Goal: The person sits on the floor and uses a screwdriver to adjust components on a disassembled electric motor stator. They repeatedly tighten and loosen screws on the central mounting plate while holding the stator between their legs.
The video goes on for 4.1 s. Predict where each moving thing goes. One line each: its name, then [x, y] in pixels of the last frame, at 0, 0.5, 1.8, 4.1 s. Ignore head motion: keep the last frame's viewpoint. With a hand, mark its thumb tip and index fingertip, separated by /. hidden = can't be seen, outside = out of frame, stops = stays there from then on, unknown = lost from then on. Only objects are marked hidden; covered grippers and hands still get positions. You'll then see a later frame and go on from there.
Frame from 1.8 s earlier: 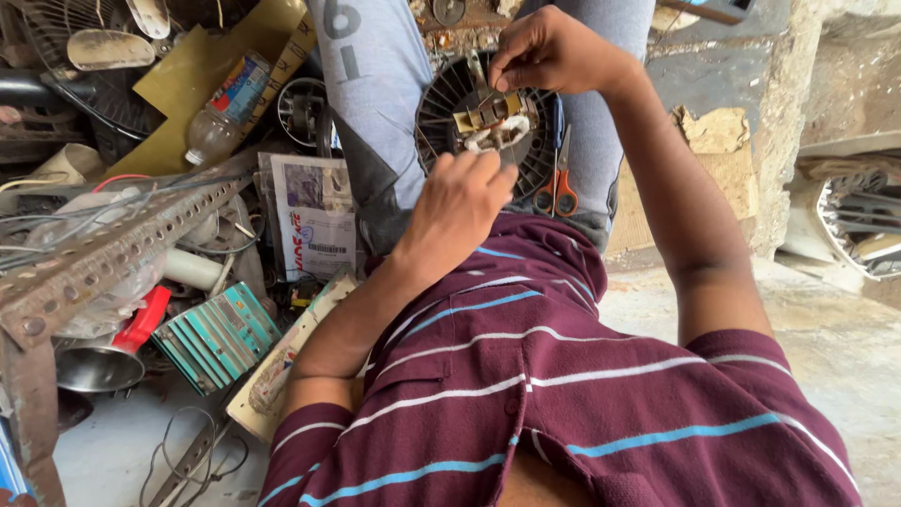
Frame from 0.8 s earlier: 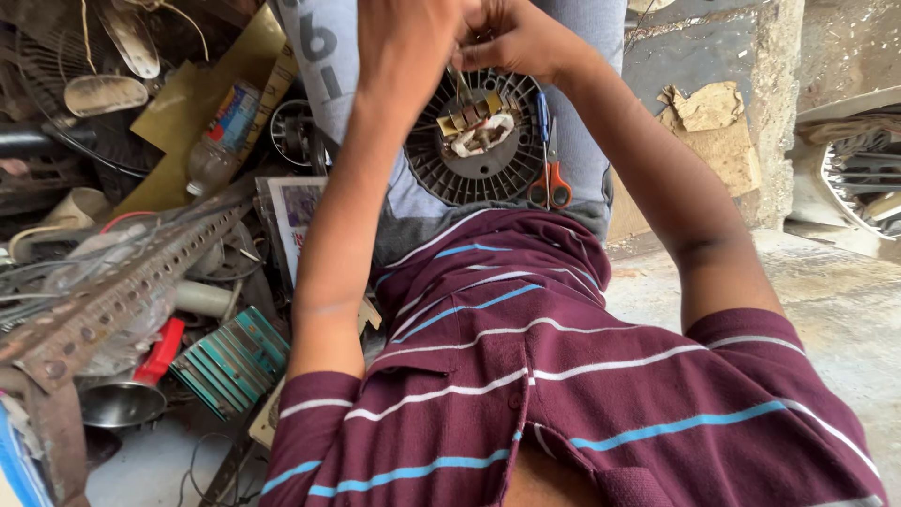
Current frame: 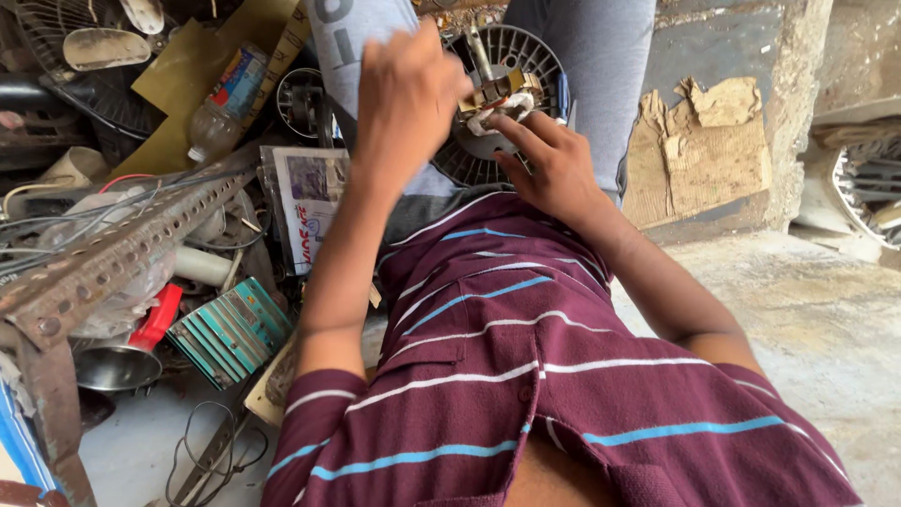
left hand: [467, 90]/[454, 89] outside [495, 51]/[480, 62] [502, 62]/[490, 73]
right hand: [499, 159]/[495, 124] [484, 42]/[472, 28] [487, 56]/[482, 51] [491, 67]/[481, 55]

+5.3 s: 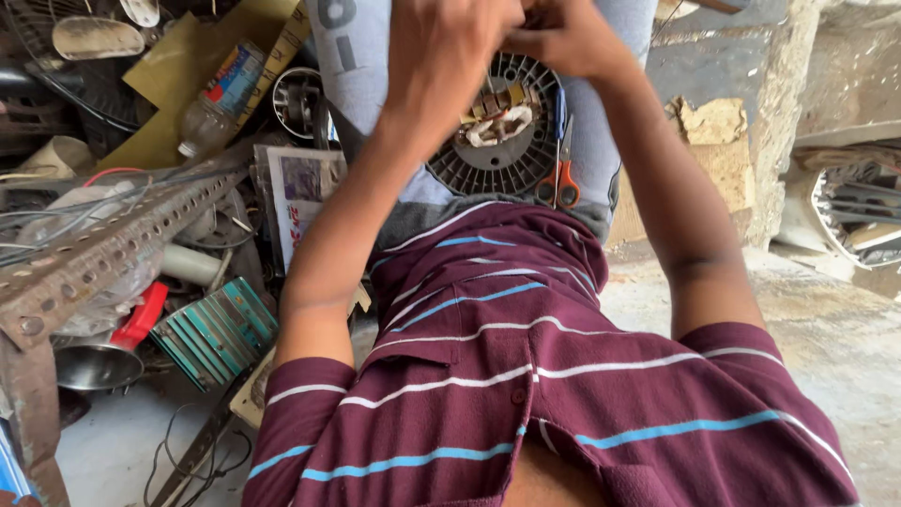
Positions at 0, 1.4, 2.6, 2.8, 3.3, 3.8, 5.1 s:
right hand: [494, 36]/[492, 28] [489, 39]/[480, 25] [495, 42]/[486, 24] [507, 73]/[502, 69] [496, 164]/[493, 129] [488, 52]/[482, 36] [489, 57]/[479, 44]

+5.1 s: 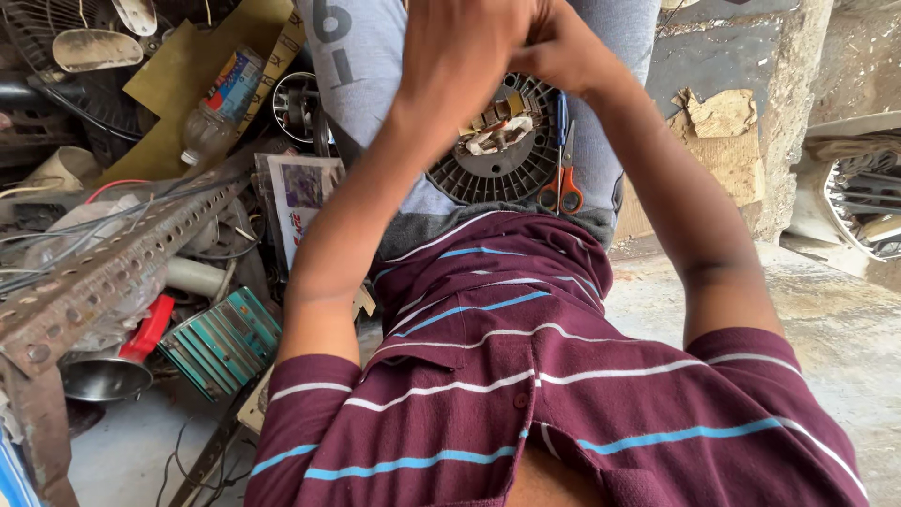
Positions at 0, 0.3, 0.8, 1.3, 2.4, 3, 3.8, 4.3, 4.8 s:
left hand: [498, 16]/[493, 27] [512, 173]/[510, 179] [468, 83]/[453, 84] [504, 64]/[501, 70] unknown
right hand: [494, 62]/[484, 49] [511, 72]/[507, 70] [506, 165]/[499, 134] [496, 52]/[486, 39] [489, 60]/[491, 48] [499, 170]/[494, 148] [510, 87]/[505, 79] [505, 177]/[500, 149] [484, 62]/[479, 53]

